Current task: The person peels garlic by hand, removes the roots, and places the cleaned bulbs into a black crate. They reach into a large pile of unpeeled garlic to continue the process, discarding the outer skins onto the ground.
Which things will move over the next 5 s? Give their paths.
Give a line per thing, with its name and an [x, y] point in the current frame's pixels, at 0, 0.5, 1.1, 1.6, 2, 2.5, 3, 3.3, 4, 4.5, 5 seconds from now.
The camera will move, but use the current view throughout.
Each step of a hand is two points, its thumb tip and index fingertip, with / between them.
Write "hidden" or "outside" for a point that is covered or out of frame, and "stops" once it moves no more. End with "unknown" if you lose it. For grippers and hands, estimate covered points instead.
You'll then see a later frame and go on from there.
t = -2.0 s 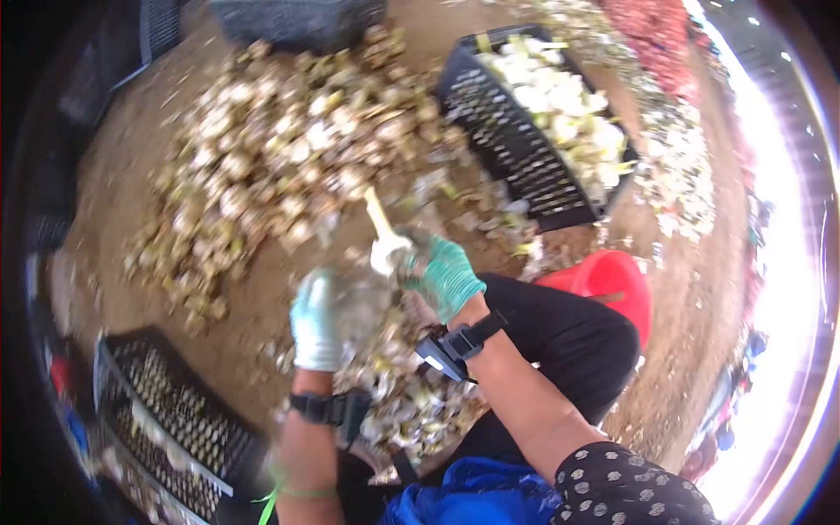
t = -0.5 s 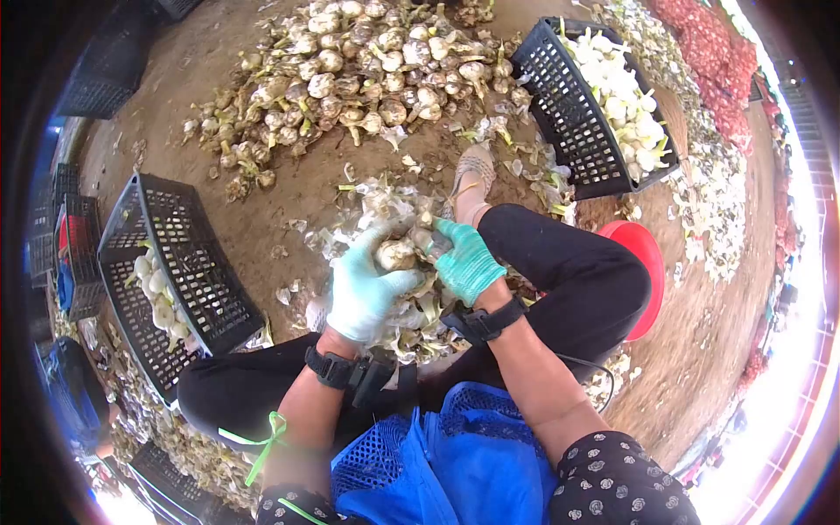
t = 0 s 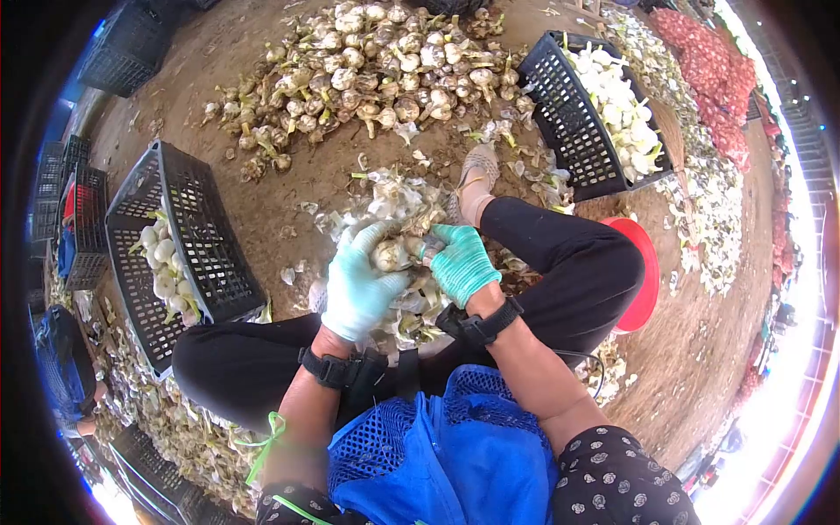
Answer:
garlic bulb: [388, 255] [375, 262] [384, 260] [383, 271] [394, 269] [389, 257] [393, 245] [404, 256] [364, 285] [367, 285] [378, 273]
small knife: [428, 248] [419, 267] [420, 274] [428, 259] [432, 267] [414, 294] [427, 311] [431, 270] [443, 255] [413, 275] [436, 260]
left hand: [402, 272]/[393, 227] [392, 292]/[374, 236] [375, 268]/[374, 234] [355, 256]/[388, 247] [365, 256]/[382, 241] [379, 269]/[373, 237] [365, 269]/[369, 233] [365, 270]/[373, 233] [338, 261]/[363, 261] [335, 253]/[370, 271] [355, 255]/[369, 247]
right hand: [418, 250]/[424, 236] [407, 264]/[413, 251] [413, 268]/[416, 261] [432, 254]/[428, 243] [427, 265]/[428, 253] [400, 280]/[408, 273] [421, 271]/[414, 254] [416, 268]/[419, 258] [445, 256]/[433, 237] [402, 277]/[394, 261] [420, 260]/[414, 245]

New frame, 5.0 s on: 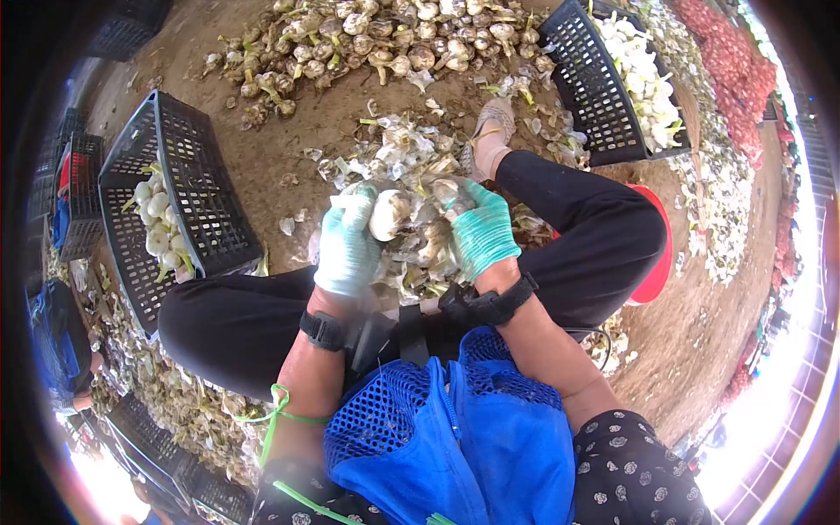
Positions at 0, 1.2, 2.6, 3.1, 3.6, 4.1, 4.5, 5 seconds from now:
garlic bulb: [388, 214] [372, 206] hidden hidden hidden hidden hidden hidden
small garlic bulb: hidden hidden hidden [426, 86] [435, 170] [403, 194] [414, 209] [403, 207]
small knife: [455, 202] [443, 212] hidden [487, 100] [454, 167] [472, 192] [447, 208] [446, 213]
left hand: [364, 192]/[380, 185] [347, 191]/[366, 168] [410, 72]/[390, 54] [424, 98]/[420, 63] [453, 190]/[437, 143] [422, 218]/[408, 173] [427, 230]/[420, 183] [375, 184]/[410, 190]
right hand: [437, 201]/[431, 184] [451, 208]/[446, 189] [609, 54]/[609, 50] [476, 94]/[477, 95] [448, 170]/[448, 156] [456, 181]/[452, 178] [436, 206]/[445, 201] [444, 208]/[444, 202]

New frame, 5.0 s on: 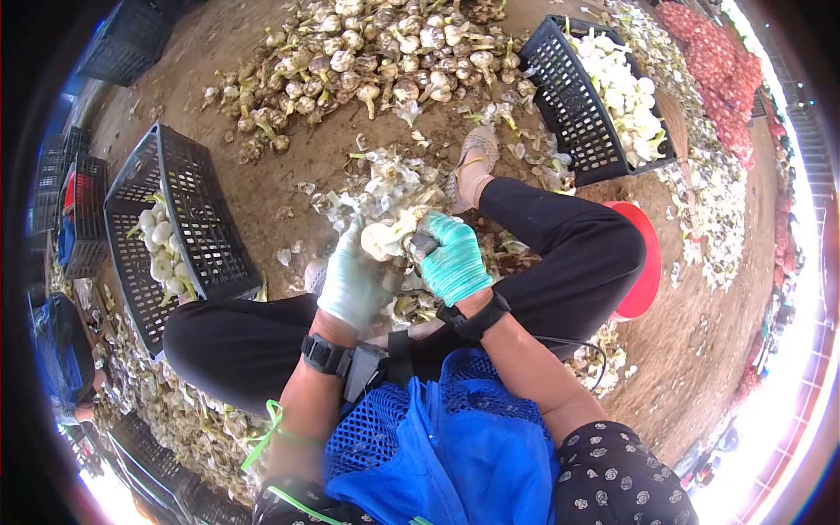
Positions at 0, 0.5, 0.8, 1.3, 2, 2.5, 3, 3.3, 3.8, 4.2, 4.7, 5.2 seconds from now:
small garlic bulb: [382, 240] [378, 246] [394, 257] [382, 251] [380, 239] [374, 222] [368, 203] [368, 182] [385, 156] [478, 83] [466, 91] [506, 51]
small knife: [421, 244] [428, 263] [428, 263] [419, 250] [406, 255] [418, 212] [406, 202] [437, 162] [435, 142] [516, 81] [491, 102] [487, 99]
left hand: [356, 220]/[389, 224] [352, 227]/[377, 225] [366, 243]/[376, 222] [395, 277]/[387, 228] [374, 231]/[370, 212] [347, 202]/[365, 196] [354, 170]/[380, 175] [353, 151]/[372, 154] [378, 124]/[385, 126] [450, 75]/[456, 76] [421, 85]/[400, 70] [423, 94]/[398, 75]
right hand: [420, 239]/[419, 234] [415, 260]/[410, 249] [421, 252]/[416, 241] [406, 249]/[418, 236] [406, 249]/[413, 237] [431, 212]/[436, 200] [400, 207]/[404, 195] [431, 175]/[427, 156] [422, 133]/[423, 126] [510, 81]/[520, 72] [494, 100]/[500, 97] [519, 62]/[520, 60]

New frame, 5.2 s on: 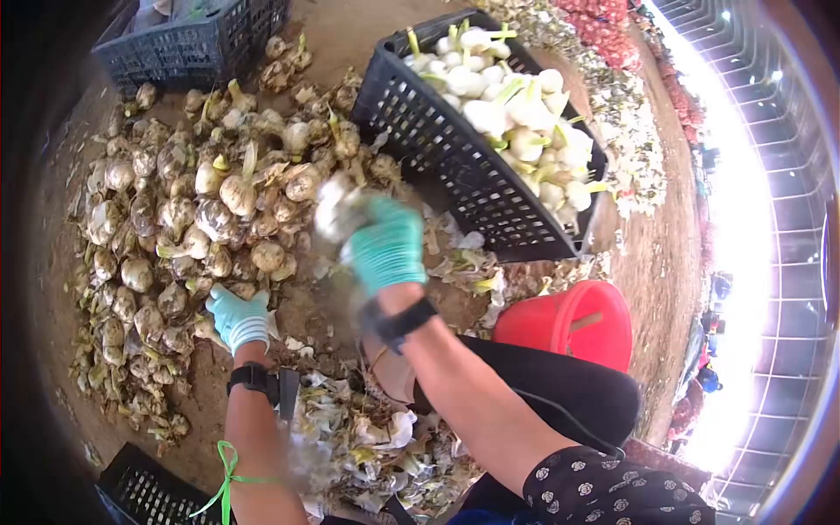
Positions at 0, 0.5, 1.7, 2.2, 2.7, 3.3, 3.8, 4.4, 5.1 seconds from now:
large garlic bulb: hidden [320, 432] outside outside outside outside outside outside outside
small knife: [352, 306] [359, 400] outside outside outside outside outside outside [420, 499]
left hand: [262, 297]/[215, 288] [320, 450]/[293, 409] outside outside outside outside outside outside outside
right hand: [366, 198]/[367, 195] [362, 403]/[368, 385] outside outside outside outside outside outside [417, 500]/[420, 495]

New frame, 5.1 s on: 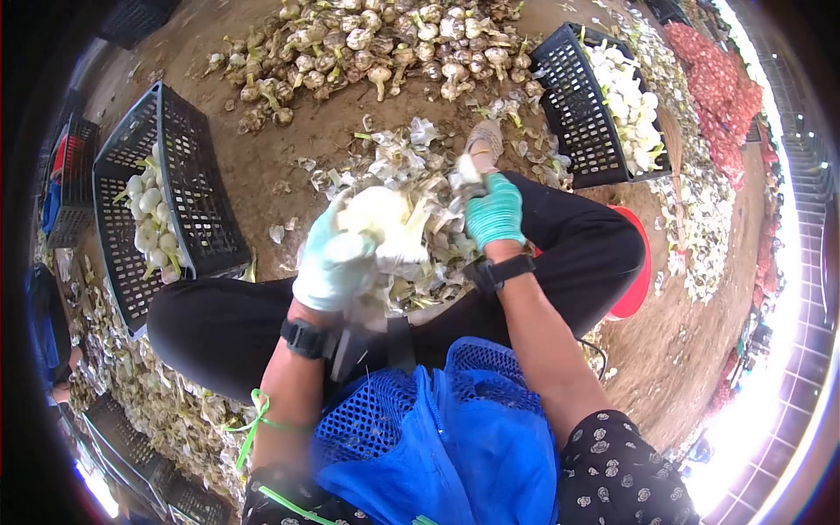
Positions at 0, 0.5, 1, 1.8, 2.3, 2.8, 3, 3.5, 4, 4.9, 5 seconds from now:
large garlic bulb: [374, 215] [367, 207] [388, 235] [376, 227] [373, 229] [352, 233] [349, 231] [315, 234] [272, 220] [340, 230] [339, 230]
small knife: [470, 192] [423, 224] [457, 215] [411, 224] [427, 225] [426, 223] [425, 219] [397, 232] [382, 210] [381, 224] [385, 224]
left hand: [368, 237]/[375, 191] [372, 220]/[366, 185] [390, 250]/[395, 188] [355, 200]/[373, 191] [358, 202]/[367, 195] [319, 197]/[351, 197] [308, 193]/[345, 195] [274, 195]/[306, 183] [318, 192]/[296, 178] [309, 196]/[327, 192] [311, 196]/[329, 194]
right hand: [470, 186]/[473, 187] [421, 216]/[418, 202] [458, 171]/[446, 169] [400, 220]/[407, 202] [416, 222]/[410, 206] [428, 220]/[428, 212] [423, 222]/[415, 204] [412, 255]/[403, 233] [366, 215]/[363, 200] [368, 224]/[370, 207] [381, 223]/[377, 199]

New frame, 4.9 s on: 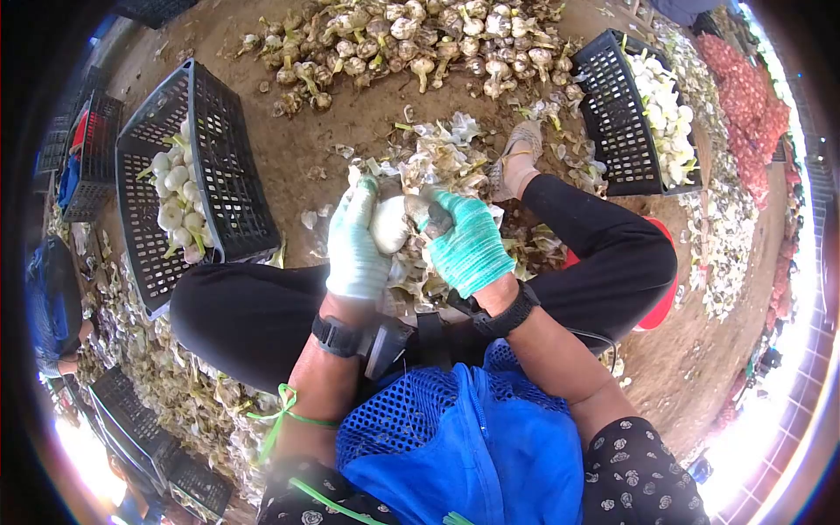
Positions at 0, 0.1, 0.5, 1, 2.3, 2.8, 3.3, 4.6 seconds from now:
large garlic bulb: [391, 223] [391, 224] [392, 227] [389, 237] [383, 226] [368, 213] [381, 223] hidden
small knife: [434, 220] [439, 220] [440, 227] [450, 253] [419, 254] [431, 263] [430, 220] [466, 177]
left hand: [361, 185]/[380, 182] [363, 186]/[381, 185] [363, 189]/[379, 188] [374, 196]/[399, 193] [355, 184]/[388, 180] [365, 194]/[381, 191] [345, 189]/[382, 190] [417, 41]/[410, 30]
right hand: [421, 219]/[423, 201] [436, 219]/[432, 195] [429, 230]/[425, 204] [431, 246]/[428, 212] [408, 240]/[421, 213] [408, 260]/[414, 252] [408, 218]/[418, 221] [467, 177]/[457, 164]

